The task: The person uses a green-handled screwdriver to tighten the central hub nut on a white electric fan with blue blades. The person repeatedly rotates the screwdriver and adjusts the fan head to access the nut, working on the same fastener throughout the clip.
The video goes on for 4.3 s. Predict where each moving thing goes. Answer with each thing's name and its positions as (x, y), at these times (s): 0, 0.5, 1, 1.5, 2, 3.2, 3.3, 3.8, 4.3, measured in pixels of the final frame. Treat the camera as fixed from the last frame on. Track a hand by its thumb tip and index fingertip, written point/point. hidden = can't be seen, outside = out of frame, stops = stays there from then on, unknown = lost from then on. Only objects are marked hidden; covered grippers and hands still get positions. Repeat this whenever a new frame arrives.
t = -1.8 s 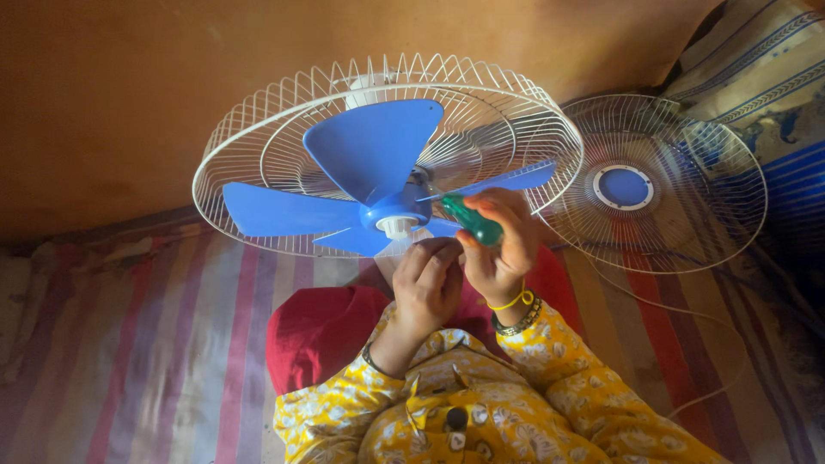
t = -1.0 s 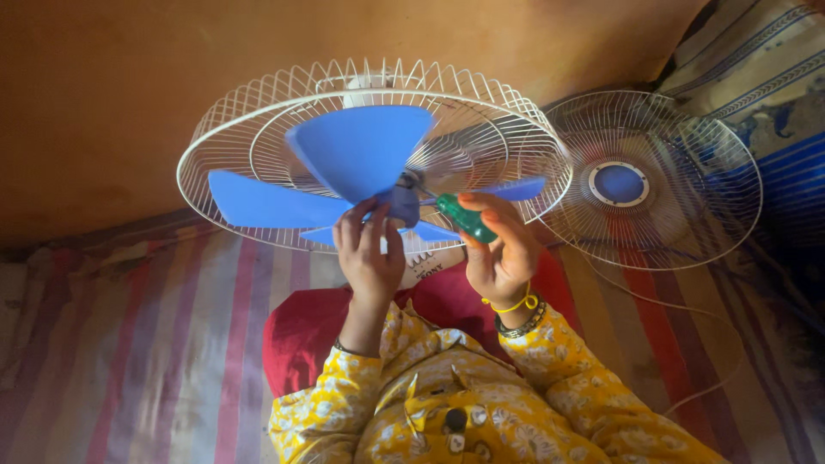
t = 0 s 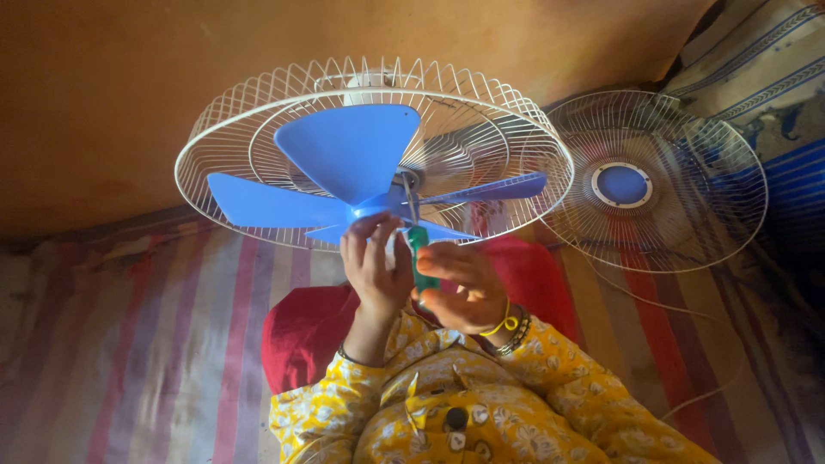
green-handled screwdriver: (419, 242) (434, 240) (433, 247) (427, 251) (439, 241) (443, 249) (442, 244) (427, 254) (431, 258)
left hand: (403, 233)/(395, 217) (433, 245)/(429, 232) (434, 248)/(428, 230) (431, 244)/(427, 223) (435, 241)/(437, 216) (438, 243)/(442, 217) (437, 243)/(438, 219) (434, 253)/(425, 229) (439, 253)/(434, 227)
right hand: (422, 288)/(428, 292) (415, 306)/(439, 286) (426, 298)/(452, 283) (423, 293)/(440, 277) (434, 286)/(442, 267) (429, 288)/(448, 269) (424, 293)/(443, 276) (421, 297)/(436, 279) (423, 289)/(437, 270)

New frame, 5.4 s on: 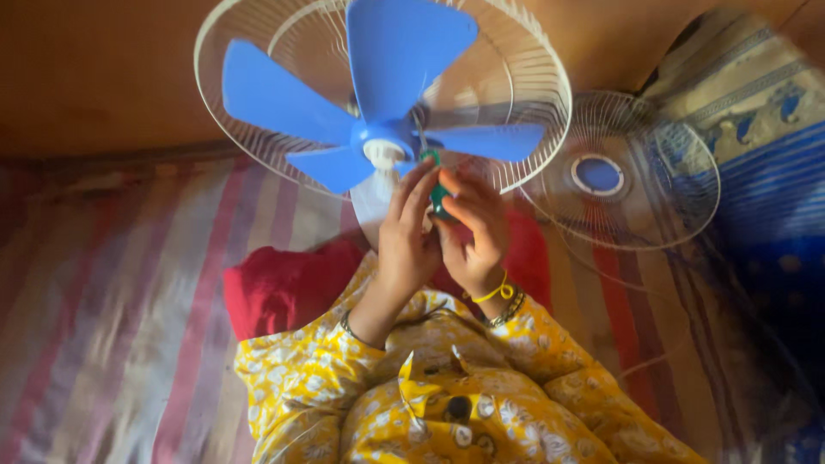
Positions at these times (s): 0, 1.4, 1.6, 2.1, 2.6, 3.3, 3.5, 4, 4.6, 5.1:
green-handled screwdriver: (433, 170) (456, 190) (434, 189) (396, 218) (445, 230) (449, 196) (443, 197) (447, 192) (447, 234) (444, 189)
white electric fan with blue blades: (384, 119) (409, 110) (403, 107) (393, 109) (396, 115) (377, 126) (370, 126) (373, 120) (398, 114) (398, 109)
left hand: (443, 213)/(437, 165) (480, 242)/(477, 220) (455, 238)/(446, 218) (440, 273)/(432, 262) (458, 289)/(458, 272) (466, 235)/(478, 212) (460, 232)/(466, 209) (462, 229)/(459, 202) (449, 289)/(453, 282) (449, 262)/(432, 207)
right hand: (437, 210)/(450, 197) (457, 251)/(470, 238) (435, 252)/(434, 241) (418, 280)/(426, 280) (440, 295)/(450, 298) (465, 249)/(483, 231) (458, 250)/(478, 234) (460, 241)/(465, 230) (457, 307)/(470, 310) (452, 253)/(460, 251)

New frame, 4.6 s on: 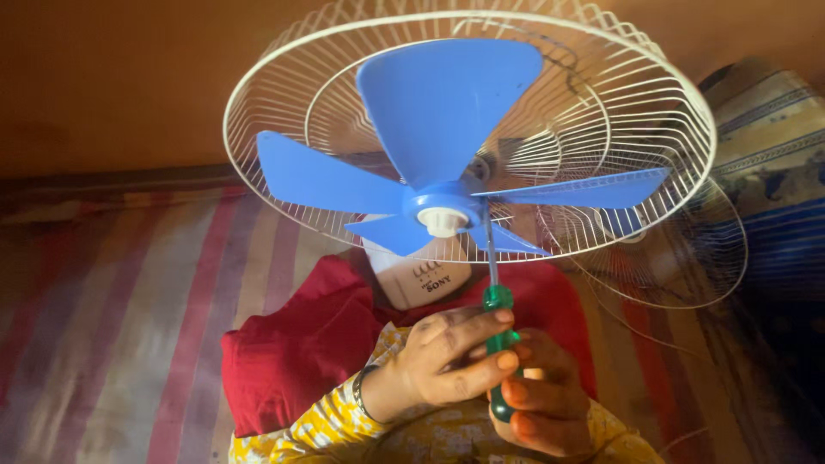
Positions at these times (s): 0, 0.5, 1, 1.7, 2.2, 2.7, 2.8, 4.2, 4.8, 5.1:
green-handled screwdriver: (498, 307) (497, 260) (529, 224) (507, 218) (498, 231) (507, 230) (517, 229) (499, 235) (506, 238) (504, 230)
left hand: (498, 368)/(512, 366) (494, 335)/(494, 285) (510, 306)/(517, 244) (501, 230)/(503, 177) (507, 272)/(512, 238) (529, 349)/(486, 232) (517, 347)/(490, 232) (489, 330)/(487, 248) (490, 323)/(490, 242) (486, 319)/(489, 239)
right hand: (510, 391)/(530, 399) (505, 330)/(521, 333) (554, 276)/(589, 267) (499, 249)/(528, 232) (498, 284)/(521, 266) (568, 348)/(537, 236) (586, 360)/(544, 219) (493, 291)/(526, 280) (497, 279)/(559, 274) (509, 284)/(541, 267)

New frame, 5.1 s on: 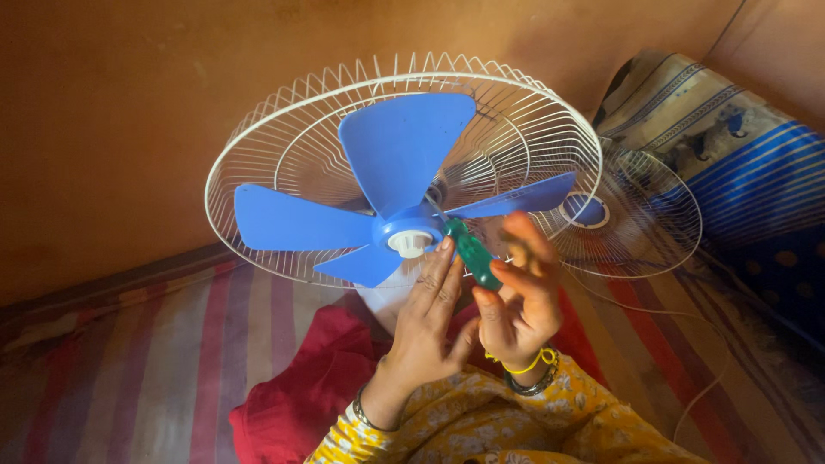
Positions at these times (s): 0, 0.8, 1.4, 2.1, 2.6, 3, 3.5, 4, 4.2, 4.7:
green-handled screwdriver: (465, 242) (464, 260) (469, 262) (486, 262) (461, 259) (447, 258) (462, 256) (471, 254) (450, 256) (429, 268)
white electric fan with blue blades: (406, 204) (406, 204) (406, 204) (406, 204) (406, 204) (406, 204) (406, 204) (409, 209) (407, 214) (388, 235)
left hand: (477, 324)/(456, 253) (481, 315)/(468, 256) (484, 319)/(474, 266) (483, 315)/(473, 262) (473, 310)/(461, 257) (469, 305)/(457, 258) (474, 311)/(459, 256) (462, 312)/(439, 254) (450, 314)/(426, 251) (451, 354)/(409, 260)
right hand: (481, 286)/(499, 265) (461, 312)/(492, 283) (463, 307)/(494, 286) (481, 309)/(505, 262) (452, 309)/(483, 274) (439, 311)/(462, 279) (455, 303)/(489, 277) (461, 301)/(501, 280) (445, 303)/(482, 283) (480, 346)/(443, 243)

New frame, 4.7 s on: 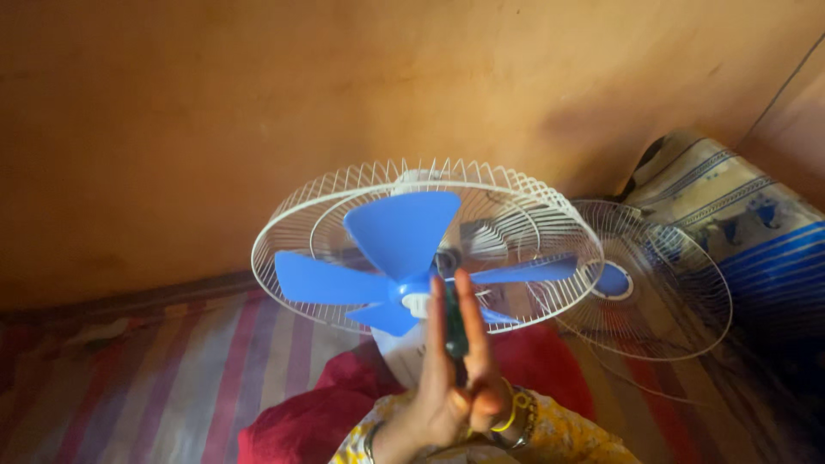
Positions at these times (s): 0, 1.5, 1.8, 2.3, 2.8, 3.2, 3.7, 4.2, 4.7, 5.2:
green-handled screwdriver: (451, 309) (483, 295) (473, 308) (454, 320) (452, 306) (460, 313) (453, 314) (448, 308) (446, 303) (440, 302)
left hand: (463, 396)/(433, 298) (485, 369)/(483, 315) (477, 338)/(479, 311) (468, 337)/(460, 316) (443, 322)/(442, 297) (463, 326)/(453, 293) (466, 324)/(451, 286) (453, 314)/(444, 277) (452, 302)/(443, 271) (450, 303)/(439, 272)
right hand: (492, 393)/(467, 287) (574, 360)/(534, 242) (553, 378)/(523, 254) (461, 392)/(484, 327) (454, 361)/(467, 316) (457, 347)/(474, 318) (445, 348)/(463, 318) (441, 334)/(450, 304) (432, 323)/(443, 297) (425, 323)/(435, 297)

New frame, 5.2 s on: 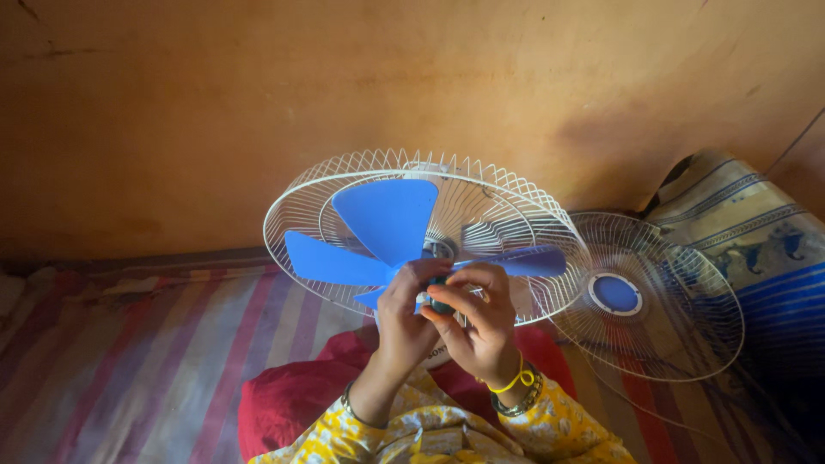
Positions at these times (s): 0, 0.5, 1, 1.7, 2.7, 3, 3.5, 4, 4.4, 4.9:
green-handled screwdriver: (440, 291) (440, 288) (442, 287) (444, 305) (448, 312) (449, 321) stops
left hand: (451, 294)/(443, 262) (448, 299)/(437, 262) (441, 309)/(439, 261) (454, 327)/(446, 272) (464, 337)/(455, 312) (472, 352)/(462, 304) (459, 337)/(458, 306) (452, 325)/(450, 305) (449, 322)/(447, 301) (445, 315)/(443, 295)
right hand: (422, 309)/(433, 285) (423, 312)/(441, 281) (434, 314)/(446, 278) (433, 340)/(449, 314) (429, 390)/(456, 359) (441, 379)/(461, 357) (440, 392)/(462, 358) (426, 382)/(452, 355) (432, 391)/(451, 355) (429, 383)/(446, 345)

